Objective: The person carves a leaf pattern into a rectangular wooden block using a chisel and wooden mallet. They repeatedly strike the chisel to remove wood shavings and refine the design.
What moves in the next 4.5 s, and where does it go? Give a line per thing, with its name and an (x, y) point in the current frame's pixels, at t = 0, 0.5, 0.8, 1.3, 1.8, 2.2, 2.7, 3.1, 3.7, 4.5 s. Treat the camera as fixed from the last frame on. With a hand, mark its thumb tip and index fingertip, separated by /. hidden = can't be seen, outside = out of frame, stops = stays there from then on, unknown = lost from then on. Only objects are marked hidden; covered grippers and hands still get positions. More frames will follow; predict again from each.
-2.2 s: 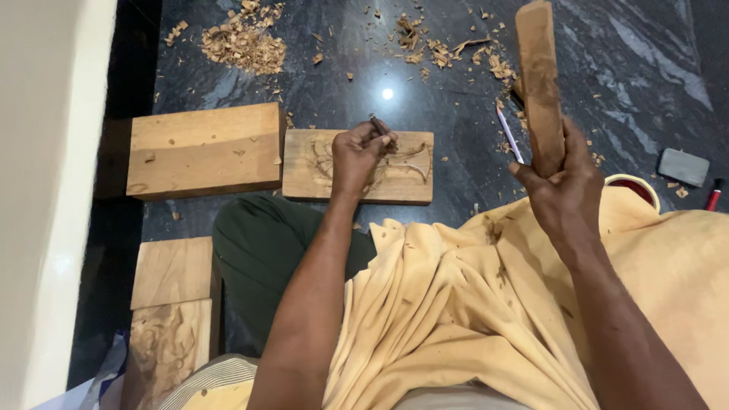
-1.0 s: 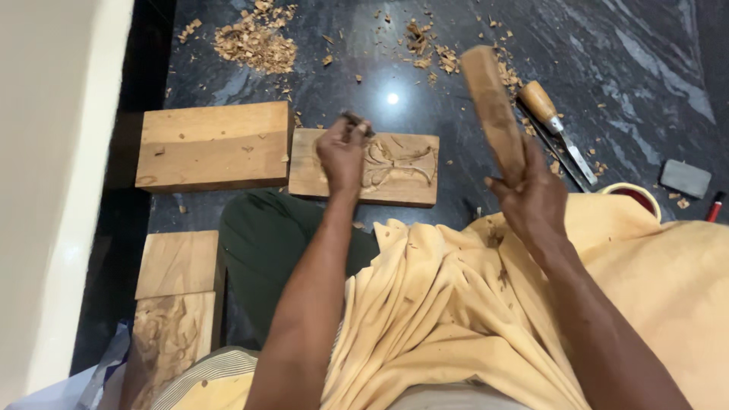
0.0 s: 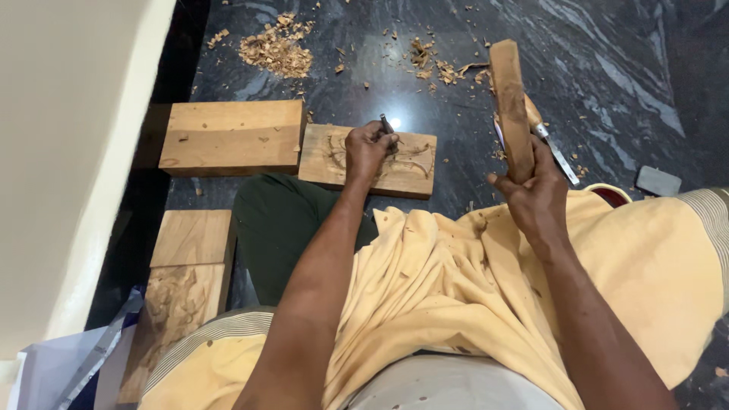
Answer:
wooden mallet stick: (511, 110) (519, 106) (518, 97) (521, 75) (417, 124) (480, 130) (488, 113) (497, 88) (466, 124) (487, 115)
thin metal carving chisel: (388, 130) (390, 131) (390, 129) (396, 133) (394, 137) (361, 126) (398, 130) (407, 135) (363, 122) (392, 128)
left hand: (395, 135)/(394, 135) (397, 136)/(396, 133) (398, 136)/(398, 135) (402, 140)/(401, 135) (396, 143)/(400, 135) (364, 124)/(363, 121) (405, 135)/(403, 136) (409, 140)/(410, 134) (369, 122)/(369, 116) (397, 131)/(395, 131)
right hand: (491, 178)/(522, 137) (496, 175)/(529, 133) (493, 170)/(529, 121) (487, 156)/(530, 102) (463, 168)/(461, 123) (477, 188)/(504, 149) (479, 179)/(506, 134) (483, 162)/(516, 111) (476, 181)/(496, 133) (472, 174)/(498, 141)

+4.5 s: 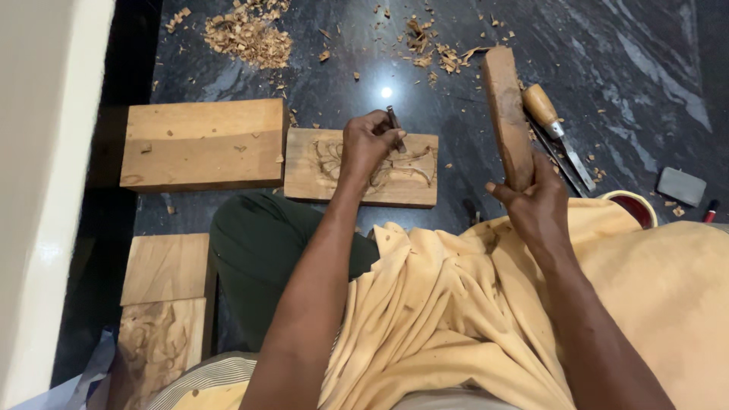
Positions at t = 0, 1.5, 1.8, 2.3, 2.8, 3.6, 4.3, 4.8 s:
wooden mallet stick: (508, 118) (512, 82) (511, 65) (453, 82) (434, 121) (530, 95) (631, 78) (480, 124)
thin metal carving chisel: (395, 128) (394, 129) (396, 125) (401, 128) (404, 139) (393, 133) (409, 145) (412, 153)
left hand: (402, 132)/(399, 131) (398, 133)/(398, 130) (401, 132)/(400, 132) (402, 136)/(407, 130) (406, 144)/(406, 142) (397, 138)/(398, 135) (406, 154)/(410, 153) (408, 162)/(407, 164)
right hand: (489, 186)/(519, 148) (491, 156)/(519, 111) (486, 147)/(516, 96) (470, 146)/(486, 90) (473, 157)/(478, 106) (502, 167)/(527, 141) (544, 130)/(573, 128) (479, 180)/(501, 143)

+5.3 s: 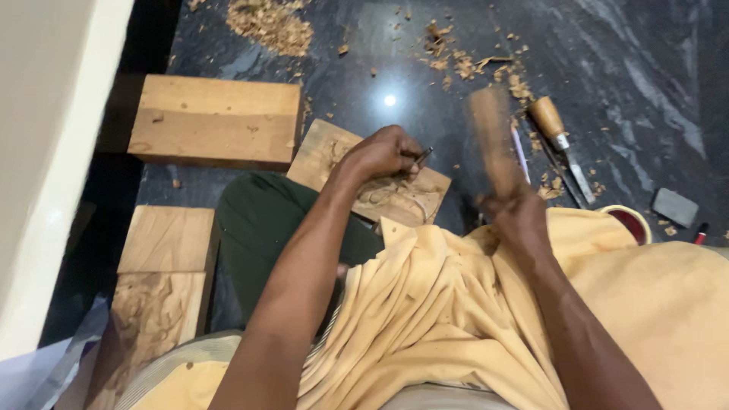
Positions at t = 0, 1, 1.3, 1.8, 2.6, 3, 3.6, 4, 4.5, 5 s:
wooden mallet stick: (497, 145) (565, 106) (513, 103) (486, 111) (455, 151) (497, 129) (539, 103) (473, 132) (466, 131) (480, 122)
thin metal carving chisel: (419, 161) (414, 153) (415, 151) (415, 152) (413, 159) (401, 132) (417, 155) stops
left hand: (417, 168)/(420, 168) (415, 155)/(420, 154) (416, 155)/(421, 154) (417, 157)/(423, 155) (413, 164)/(416, 161) (403, 136)/(408, 128) (420, 160)/(424, 158) stops
right hand: (481, 197)/(497, 168) (510, 164)/(535, 145) (484, 166)/(515, 122) (480, 175)/(500, 127) (475, 195)/(482, 147) (490, 186)/(512, 141) (513, 168)/(549, 122) (486, 187)/(502, 132) (484, 185)/(489, 133) (479, 185)/(488, 137)

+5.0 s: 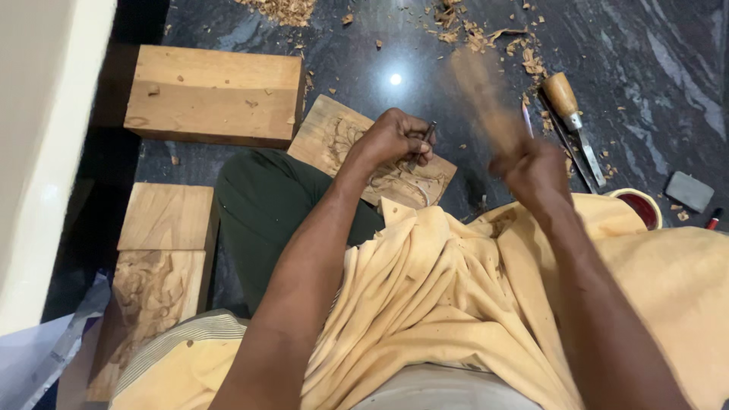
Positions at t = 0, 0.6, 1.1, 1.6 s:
wooden mallet stick: (487, 105) (527, 98) (454, 128) (450, 127)
thin metal carving chisel: (424, 141) (410, 133) (416, 144) (415, 140)
left hand: (425, 149)/(430, 145) (417, 133)/(422, 129) (419, 145)/(426, 142) (418, 145)/(426, 142)
right hand: (484, 171)/(495, 121) (511, 161)/(540, 113) (489, 168)/(495, 118) (483, 172)/(489, 126)

